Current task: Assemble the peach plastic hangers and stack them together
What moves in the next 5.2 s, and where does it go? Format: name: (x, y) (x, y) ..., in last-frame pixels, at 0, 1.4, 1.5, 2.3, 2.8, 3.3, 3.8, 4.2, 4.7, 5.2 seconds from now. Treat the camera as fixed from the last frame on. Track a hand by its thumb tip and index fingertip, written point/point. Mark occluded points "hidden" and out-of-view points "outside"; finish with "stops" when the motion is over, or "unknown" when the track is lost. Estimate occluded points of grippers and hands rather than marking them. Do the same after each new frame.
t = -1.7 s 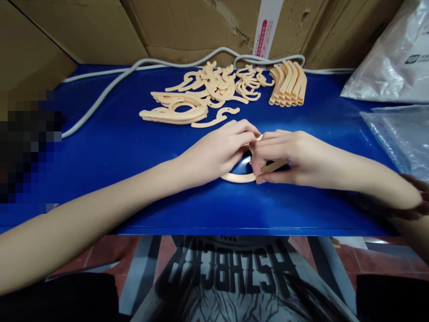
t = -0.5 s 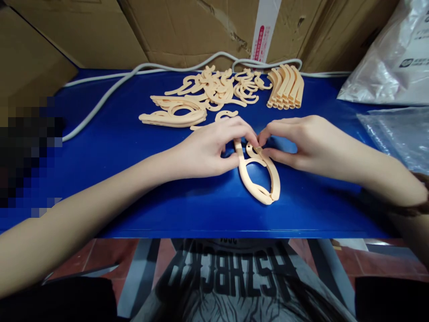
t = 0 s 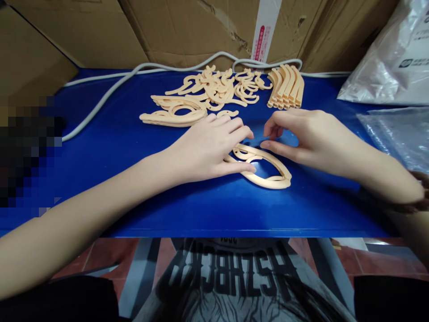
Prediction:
peach folding hanger body: (258, 165) (262, 146) (264, 145) (262, 140) (260, 146) (261, 149) stops
left hand: (254, 171)/(249, 145) (258, 175)/(275, 126) (258, 171)/(277, 126) (249, 149)/(262, 142) (251, 152)/(252, 153) (251, 153)/(250, 154) (249, 152)/(249, 151) (250, 149)/(250, 151) (249, 147)/(249, 150) (252, 150)/(249, 153)
right hand: (263, 145)/(268, 141) (256, 133)/(264, 137) (255, 129)/(266, 134) (255, 128)/(265, 137) (253, 137)/(269, 145) (254, 141)/(255, 140) (256, 142)/(257, 142) (253, 146)/(255, 141) (252, 147)/(255, 143) (254, 148)/(257, 146)

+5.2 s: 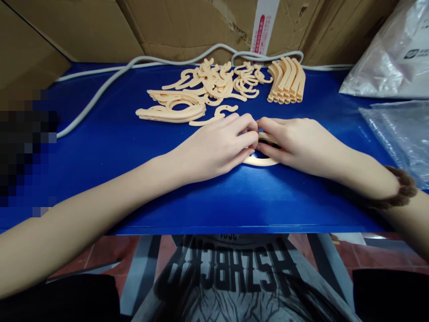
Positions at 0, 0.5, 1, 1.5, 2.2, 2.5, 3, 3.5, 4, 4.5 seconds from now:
peach folding hanger body: (259, 148) (260, 148) (261, 149) (265, 146) (262, 128) (260, 129) (265, 140) (273, 129) (271, 136) (272, 133)
left hand: (252, 145)/(250, 148) (252, 145)/(249, 148) (252, 148)/(250, 149) (254, 158)/(261, 148) (247, 145)/(269, 114) (246, 144)/(270, 115) (253, 151)/(275, 126) (256, 155)/(246, 153) (254, 143)/(249, 126) (240, 137)/(243, 120)
right hand: (254, 144)/(258, 142) (254, 143)/(259, 141) (255, 143)/(264, 143) (256, 144)/(267, 143) (262, 123)/(266, 131) (260, 127)/(264, 133) (254, 150)/(262, 136) (258, 123)/(273, 118) (261, 121)/(273, 124) (273, 122)/(269, 116)

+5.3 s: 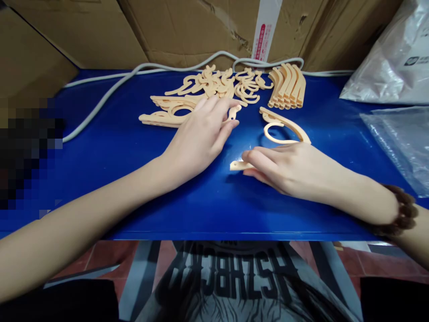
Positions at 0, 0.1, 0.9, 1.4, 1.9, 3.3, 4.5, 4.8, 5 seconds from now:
peach folding hanger body: (273, 139) (276, 138) (283, 124) (291, 112) (293, 112) (280, 127) (280, 125) (283, 129) (285, 136)
small peach S-shaped hook piece: (229, 116) (228, 123) (237, 125) (239, 134) (239, 138) (239, 150) (247, 157) (250, 182) (245, 162)
left hand: (234, 121)/(239, 111) (236, 123)/(236, 120) (243, 125)/(237, 134) (244, 131)/(233, 150) (250, 144)/(235, 148) (247, 150)/(231, 149) (257, 152)/(247, 148) (246, 177)/(252, 176) (248, 167)/(254, 167)
right hand: (245, 170)/(245, 163) (246, 167)/(246, 160) (250, 149)/(258, 142) (257, 142)/(260, 142) (258, 142)/(261, 141) (256, 150)/(259, 153) (278, 108)/(286, 121) (269, 116)/(266, 110) (274, 115)/(271, 108)

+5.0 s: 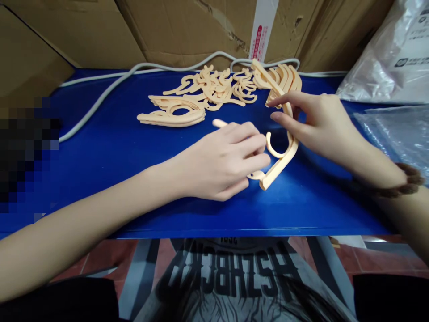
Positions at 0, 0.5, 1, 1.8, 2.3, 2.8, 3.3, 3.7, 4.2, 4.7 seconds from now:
peach folding hanger body: (283, 134) (286, 121) (283, 132) (264, 139) (264, 136) (263, 136) stops
small peach S-shaped hook piece: (244, 158) (243, 139) (243, 153) (239, 141) (246, 136) (252, 136) stops
left hand: (247, 164)/(253, 164) (235, 139)/(254, 137) (240, 139)/(246, 141) (248, 151)/(250, 135) (251, 162)/(250, 137) (247, 160)/(255, 143) (245, 159)/(259, 139) stops
right hand: (272, 114)/(269, 106) (286, 102)/(285, 91) (276, 112)/(282, 108) (258, 131)/(264, 126) (267, 129)/(265, 127) (266, 130)/(264, 126) (259, 136)/(262, 128) (257, 137)/(262, 130) (256, 137)/(263, 130) (258, 136)/(262, 127)

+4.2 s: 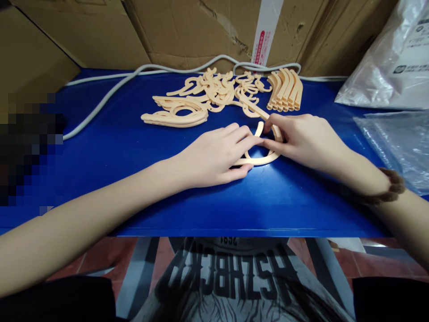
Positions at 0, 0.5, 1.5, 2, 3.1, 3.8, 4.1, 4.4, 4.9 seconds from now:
peach folding hanger body: (261, 138) (261, 137) (262, 138) (262, 132) (261, 133) (254, 143) stops
small peach S-shaped hook piece: (256, 137) (256, 136) (256, 136) (255, 132) (258, 134) (254, 144) (241, 136) hidden hidden
left hand: (247, 161)/(258, 144) (249, 161)/(260, 141) (250, 161)/(262, 140) (246, 155)/(255, 144) (249, 159)/(253, 148) (249, 151)/(262, 141) (239, 138)/(260, 119) (235, 136)/(249, 131) (242, 143)/(244, 143)
right hand: (257, 139)/(264, 133) (259, 138)/(263, 129) (261, 138)/(263, 132) (268, 123)/(263, 109) (268, 126)/(261, 112) (262, 132)/(255, 121) (261, 135)/(254, 124) stops

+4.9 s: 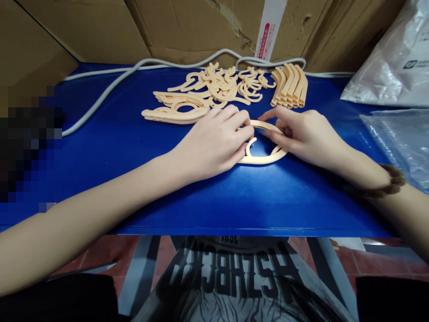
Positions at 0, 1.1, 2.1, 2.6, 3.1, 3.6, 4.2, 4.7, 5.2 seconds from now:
peach folding hanger body: (255, 142) (262, 138) (261, 137) (260, 143) (258, 143) (259, 141) (259, 135) (258, 136) (256, 138)
small peach S-shaped hook piece: hidden (215, 130) hidden hidden (191, 150) (186, 150) (190, 144) stops
left hand: (245, 141)/(247, 141) (256, 156)/(245, 154) (249, 151)/(246, 151) (250, 156)/(244, 153) (248, 154)/(245, 154) (248, 154)/(245, 151) (250, 155)/(245, 157) (251, 157)/(240, 161) (250, 154)/(244, 160)
right hand: (264, 133)/(258, 124) (269, 127)/(263, 119) (268, 129)/(263, 122) (266, 135)/(263, 130) (264, 134)/(261, 132) (265, 131)/(261, 130) (269, 123)/(265, 120) (268, 125)/(264, 122) (266, 126)/(264, 124)

